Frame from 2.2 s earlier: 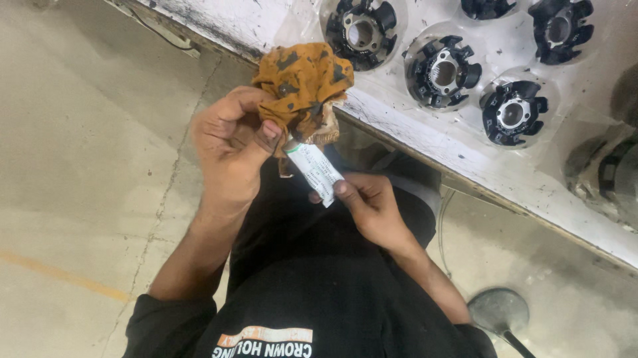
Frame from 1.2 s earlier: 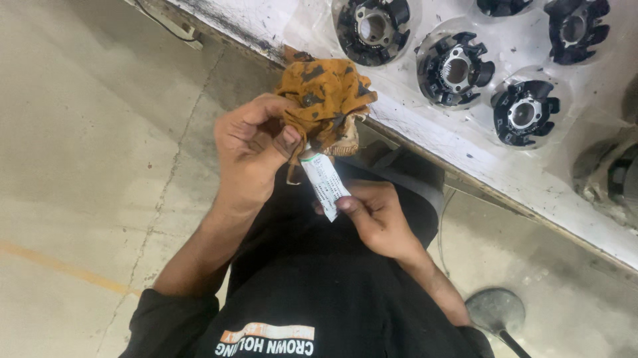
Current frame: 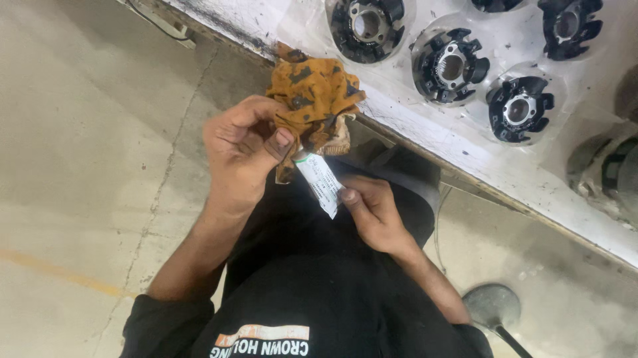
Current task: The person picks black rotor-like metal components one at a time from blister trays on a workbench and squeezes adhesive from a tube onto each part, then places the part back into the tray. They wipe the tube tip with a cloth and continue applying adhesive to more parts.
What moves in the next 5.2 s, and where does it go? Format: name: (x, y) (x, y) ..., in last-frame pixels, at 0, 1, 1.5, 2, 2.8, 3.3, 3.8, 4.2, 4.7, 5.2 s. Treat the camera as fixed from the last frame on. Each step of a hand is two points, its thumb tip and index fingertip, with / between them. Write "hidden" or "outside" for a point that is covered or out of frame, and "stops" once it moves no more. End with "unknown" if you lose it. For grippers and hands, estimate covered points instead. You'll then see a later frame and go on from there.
orange patterned cloth: (314, 101) (323, 100) (322, 98) (324, 83) (333, 80) (322, 55) (319, 66) (321, 74) (324, 95) (340, 121)
white and blue adhesive tube: (319, 182) (322, 179) (320, 182) (321, 189) (314, 191) (306, 166) (316, 173) (320, 177) (312, 197) (315, 213)
left hand: (293, 134)/(290, 120) (300, 132)/(298, 116) (293, 130)/(293, 115) (270, 110)/(282, 104) (272, 77)/(287, 75) (268, 81)/(279, 71) (270, 106)/(272, 83) (270, 107)/(274, 82) (271, 109)/(281, 82) (293, 127)/(306, 115)
right hand: (339, 192)/(330, 200) (328, 198)/(317, 198) (338, 193)/(316, 202) (328, 253)/(353, 223) (319, 246)/(320, 244) (319, 206)/(339, 208) (337, 201)/(359, 201) (354, 209)/(368, 201) (331, 241)/(346, 233) (318, 237)/(303, 242)

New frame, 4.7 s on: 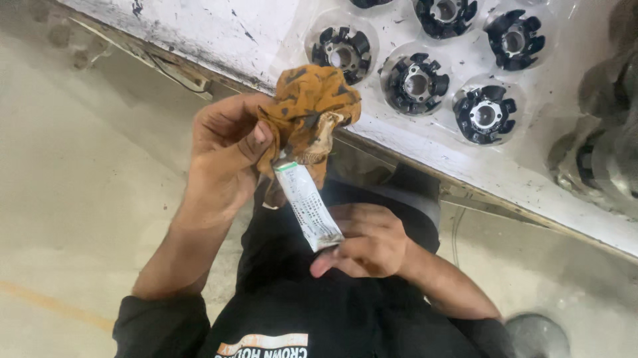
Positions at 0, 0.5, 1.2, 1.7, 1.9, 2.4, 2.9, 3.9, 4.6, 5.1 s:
orange patterned cloth: (309, 114) (327, 135) (267, 104) (243, 113) (245, 112) (237, 109) (258, 124) (124, 7) stops
white and blue adhesive tube: (307, 204) (311, 217) (302, 190) (301, 177) (302, 181) (314, 161) (307, 148) (427, 164) (458, 186) (435, 224)
black rotor-like metal part: (341, 54) (341, 54) (341, 54) (341, 54) (341, 54) (341, 54) (341, 54) (352, 53) (357, 88) (364, 134)
left hand: (267, 129)/(275, 108) (286, 144)/(297, 134) (230, 141)/(242, 125) (237, 162)/(230, 150) (238, 151)/(231, 144) (234, 146)/(239, 137) (242, 146)/(243, 137) (336, 76)/(333, 58) (319, 154)/(293, 59) (312, 144)/(364, 107)
right hand: (330, 247)/(342, 237) (316, 242)/(301, 244) (311, 231)/(315, 209) (313, 192)/(317, 162) (313, 190)/(329, 174) (327, 171)/(335, 161) (318, 155)/(320, 137) (440, 178)/(438, 155) (459, 206)/(486, 187) (441, 240)/(475, 237)

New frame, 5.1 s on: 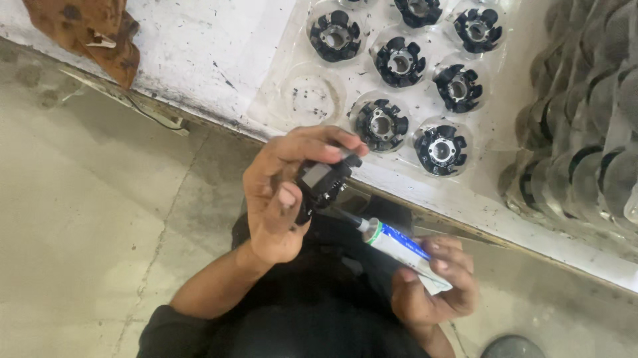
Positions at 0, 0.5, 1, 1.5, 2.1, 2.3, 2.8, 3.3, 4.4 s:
white and blue adhesive tube: (402, 251) (395, 252) (393, 257) (395, 259) (418, 263) (404, 260) (399, 259) (439, 243) (444, 229)
black rotor-like metal part: (321, 183) (326, 190) (329, 186) (327, 189) (324, 188) (328, 191) (327, 190) (304, 107) (311, 100)
left hand: (283, 186)/(328, 152) (310, 205)/(343, 171) (312, 187)/(341, 167) (301, 179)/(335, 162) (281, 172)/(320, 147) (285, 170)/(327, 150) (288, 166)/(329, 155) (271, 79)/(311, 83) unknown
right hand: (408, 265)/(437, 261) (402, 262)/(428, 268) (396, 268)/(417, 277) (395, 269)/(418, 281) (423, 267)/(452, 283) (412, 265)/(435, 283) (403, 264)/(426, 279) (446, 261)/(469, 258) (456, 254)/(470, 237)

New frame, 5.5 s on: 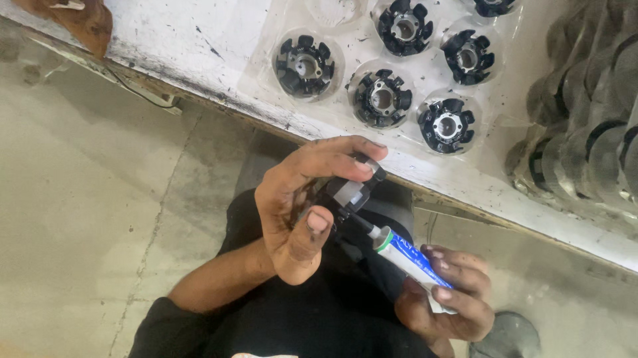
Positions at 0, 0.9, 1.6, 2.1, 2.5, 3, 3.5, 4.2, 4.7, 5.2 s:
white and blue adhesive tube: (411, 264) (411, 270) (431, 262) (420, 265) (416, 264) (462, 261) (465, 252) (469, 226) (439, 249) (436, 269)
black rotor-like metal part: (344, 191) (343, 186) (329, 183) (341, 181) (345, 179) (348, 86) outside stops
black rotor-like metal part: (405, 28) (405, 28) (405, 28) (405, 28) (405, 28) (405, 28) (415, 30) (549, 93) hidden (425, 174)
left hand: (321, 215)/(358, 170) (313, 199)/(352, 169) (281, 159)/(328, 134) (295, 153)/(347, 143) (292, 145)/(352, 138) unknown
right hand: (415, 273)/(446, 287) (404, 278)/(436, 296) (427, 265)/(465, 288) (412, 274)/(450, 300) (415, 266)/(443, 291) (469, 279)/(503, 291) (474, 278)/(502, 283) (469, 242)/(488, 243) (443, 261)/(474, 274) (437, 271)/(470, 297)

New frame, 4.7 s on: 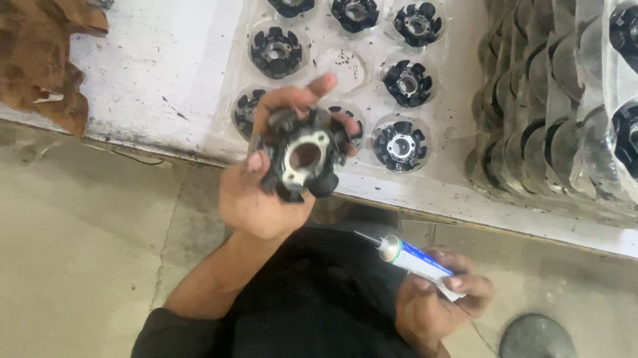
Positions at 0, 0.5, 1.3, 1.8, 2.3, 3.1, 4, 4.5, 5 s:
white and blue adhesive tube: (416, 263) (410, 283) (400, 282) (419, 282) (407, 271) (405, 272) (456, 268) (437, 233) (402, 260)
black rotor-like metal part: (305, 156) (305, 212) (301, 206) (290, 209) (322, 205) (326, 203) (353, 65) (345, 68) (345, 68)
black rotor-like metal part: (344, 124) (344, 124) (344, 124) (344, 124) (344, 124) (344, 124) (344, 124) (338, 136) (245, 189)
left hand: (267, 161)/(309, 103) (323, 235)/(344, 188) (319, 225)/(341, 189) (279, 199)/(314, 166) (283, 175)/(331, 161) (280, 170)/(333, 161) (345, 52)/(362, 36) (354, 156)/(339, 131) (213, 228)/(238, 147)
right hand: (421, 274)/(452, 282) (413, 285)/(443, 306) (393, 288)/(423, 311) (420, 289)/(449, 313) (413, 273)/(435, 301) (404, 275)/(432, 297) (468, 285)/(487, 278) (448, 254)/(459, 241) (408, 274)/(440, 273)

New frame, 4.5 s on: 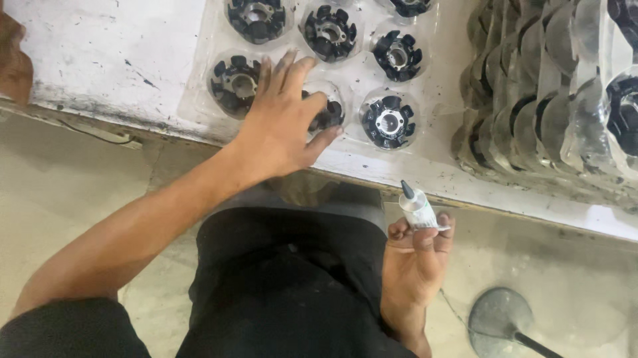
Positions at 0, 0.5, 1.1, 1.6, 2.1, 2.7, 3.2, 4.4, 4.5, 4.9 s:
white and blue adhesive tube: (419, 212) (385, 239) (377, 263) (370, 260) (373, 259) (389, 263) (387, 262) (454, 265) (461, 263) (476, 254)
black rotor-like metal part: (321, 111) (215, 161) (265, 190) (281, 198) (287, 197) (287, 196) (298, 196) (320, 105) stops
black rotor-like metal part: (388, 121) (388, 121) (388, 121) (388, 121) (388, 121) (388, 121) (388, 121) (388, 121) (388, 121) (391, 188)
left hand: (338, 133)/(322, 107) (184, 204)/(211, 115) (240, 216)/(285, 162) (265, 219)/(309, 178) (267, 208)/(313, 174) (244, 187)/(289, 159) (246, 170)/(296, 152) (381, 126)/(377, 107) (406, 151)/(388, 122) (395, 219)/(377, 184)
right hand: (429, 232)/(439, 219) (391, 252)/(422, 251) (383, 264)/(413, 280) (370, 272)/(401, 285) (370, 270)/(401, 285) (388, 264)/(422, 286) (387, 261)/(420, 288) (456, 278)/(487, 295) (463, 277)/(491, 289) (480, 270)/(490, 277)

